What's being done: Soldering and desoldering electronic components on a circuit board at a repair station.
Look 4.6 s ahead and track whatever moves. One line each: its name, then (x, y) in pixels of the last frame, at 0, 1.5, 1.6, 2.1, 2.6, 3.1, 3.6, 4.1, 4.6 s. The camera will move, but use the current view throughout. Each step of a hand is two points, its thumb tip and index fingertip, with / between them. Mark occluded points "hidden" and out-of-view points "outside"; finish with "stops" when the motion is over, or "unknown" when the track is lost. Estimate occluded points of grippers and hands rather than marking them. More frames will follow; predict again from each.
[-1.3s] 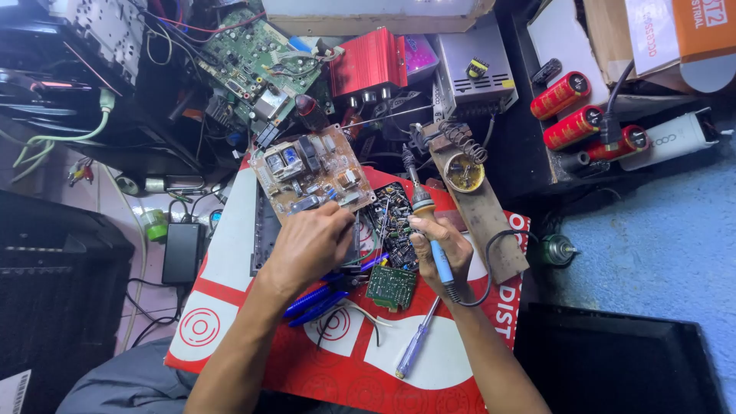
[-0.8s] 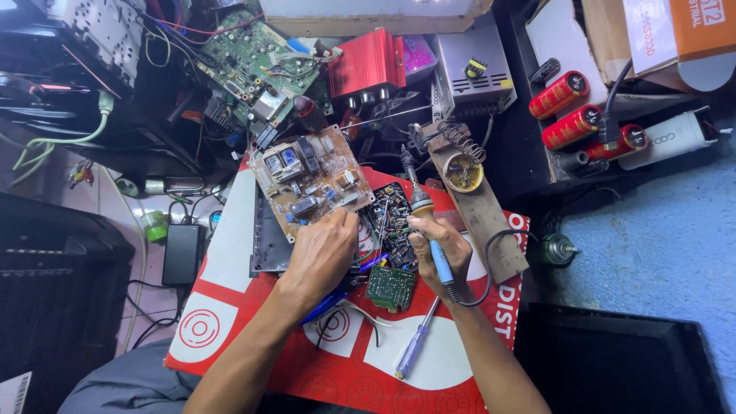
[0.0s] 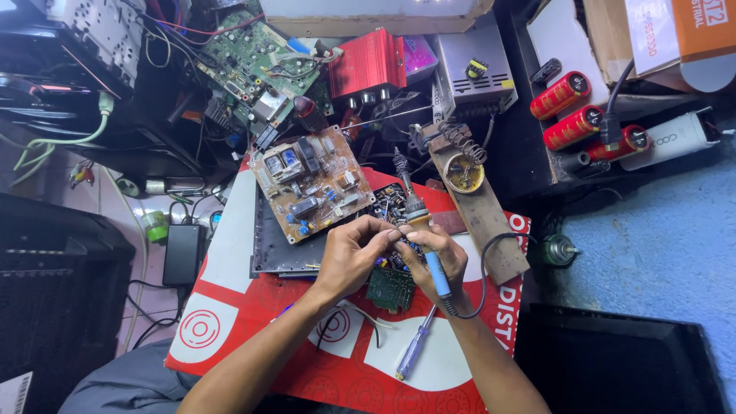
right hand: (397, 244)/(409, 238) (397, 240)/(410, 236) (396, 240)/(410, 236) (395, 243)/(409, 239) (395, 242)/(411, 238) (396, 242)/(416, 238) (399, 238)/(419, 231) (401, 238)/(422, 231) (415, 240)/(426, 232)

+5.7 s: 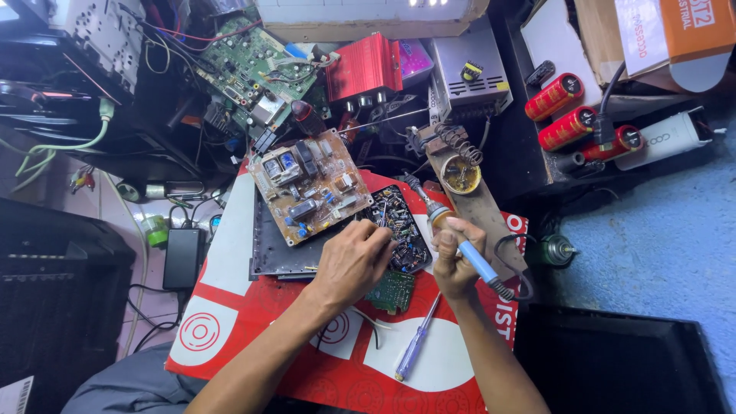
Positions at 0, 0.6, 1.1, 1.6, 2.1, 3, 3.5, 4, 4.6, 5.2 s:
blue-handled soldering iron: (451, 233) (443, 233) (445, 232) (442, 232) (442, 231) (428, 231) stops
short green wire: hidden hidden hidden hidden hidden hidden hidden hidden (352, 239) (277, 205)
left hand: (392, 244)/(386, 240) (386, 245)/(380, 244) (382, 258)/(395, 237) (398, 274)/(388, 273) (352, 212)/(363, 201) (321, 185)/(326, 179) (380, 246)/(365, 245) (377, 253)/(359, 249) (365, 245)/(360, 244) (282, 190)/(277, 204)
right hand: (446, 232)/(444, 224) (435, 232)/(434, 225) (438, 232)/(438, 225) (435, 231)/(435, 224) (435, 230)/(433, 223) (413, 231)/(411, 222) (411, 228)/(409, 218) (411, 231)/(407, 221) stops

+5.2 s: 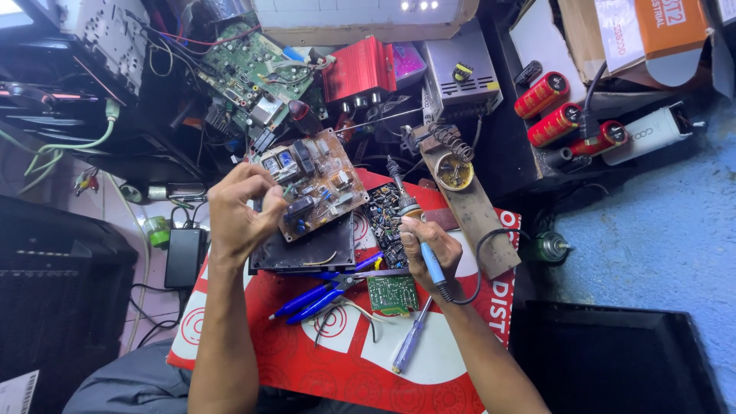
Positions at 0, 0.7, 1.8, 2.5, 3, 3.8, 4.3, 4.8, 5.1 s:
blue-handled soldering iron: (419, 229) (434, 237) (518, 214) (518, 229) (473, 262) (498, 220) stops
short green wire: (276, 204) (264, 216) stops
left hand: (281, 188)/(275, 202) (222, 155)/(223, 176) (229, 161)/(226, 178) (235, 165)/(229, 183) stops
right hand: (404, 231)/(401, 221) (431, 242)/(433, 234) (523, 209)/(520, 208) (525, 229)/(527, 222) (457, 272)/(466, 257) (502, 217)/(501, 211) (495, 212)/(494, 207) (495, 210)/(496, 208) (499, 211)/(501, 208)

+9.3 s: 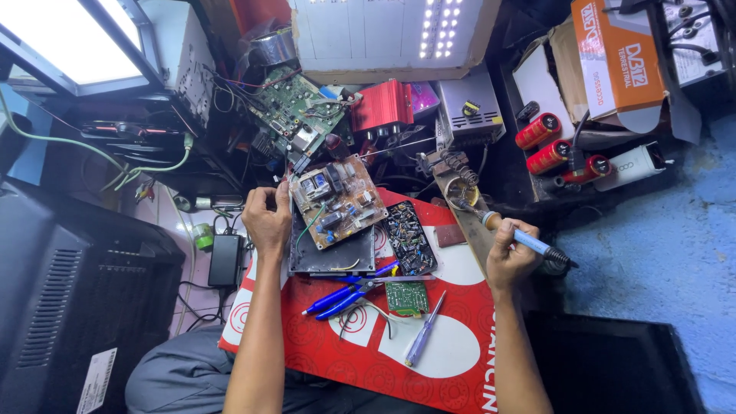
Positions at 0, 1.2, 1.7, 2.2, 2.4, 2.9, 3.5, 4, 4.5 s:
blue-handled soldering iron: (504, 228) (503, 230) (500, 233) (499, 241) (501, 251) (487, 279) (485, 280) stops
right hand: (512, 221)/(507, 224) (508, 226)/(507, 226) (501, 230)/(503, 229) (504, 238)/(506, 235) (501, 254)/(502, 247) (478, 282)/(490, 270) (504, 296)/(469, 281) (476, 290)/(456, 282) (393, 291)/(399, 276)

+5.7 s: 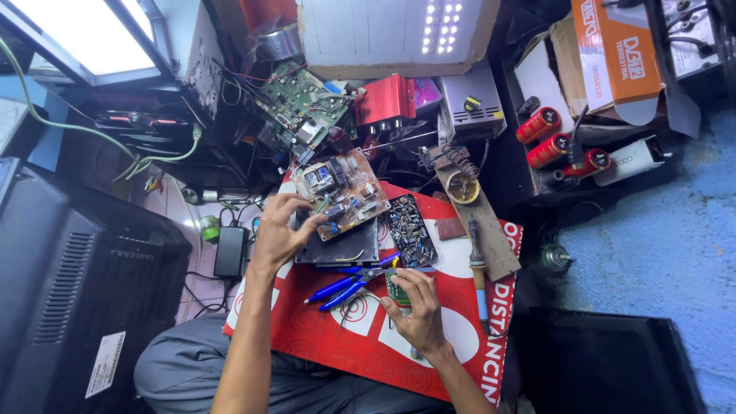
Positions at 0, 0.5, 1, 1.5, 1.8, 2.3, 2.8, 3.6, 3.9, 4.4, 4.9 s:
tan circuit board with transformer: (340, 193) (340, 193) (340, 193) (340, 193) (340, 193) (340, 193) (340, 191) (385, 195) (390, 201) (389, 205) (389, 215)
short green wire: (313, 212) (302, 198) (260, 211) hidden hidden hidden hidden hidden hidden hidden hidden
left hand: (324, 219)/(313, 212) (299, 200)/(300, 198) (261, 209)/(262, 209) (256, 212)/(237, 205) (276, 212)/(263, 206) (319, 213)/(295, 193) (338, 214)/(328, 209) (366, 214)/(360, 202) (359, 175)/(343, 157) (364, 202)/(351, 172) (364, 211)/(352, 182)
right hand: (384, 299)/(392, 279) (384, 299)/(392, 280) (384, 299)/(392, 280) (384, 299)/(392, 280) (390, 300)/(397, 282) (414, 299)/(413, 286) (410, 297)/(409, 286) (428, 204)/(419, 190) (441, 214)/(435, 202) (445, 194)/(426, 182) (436, 204)/(429, 172)

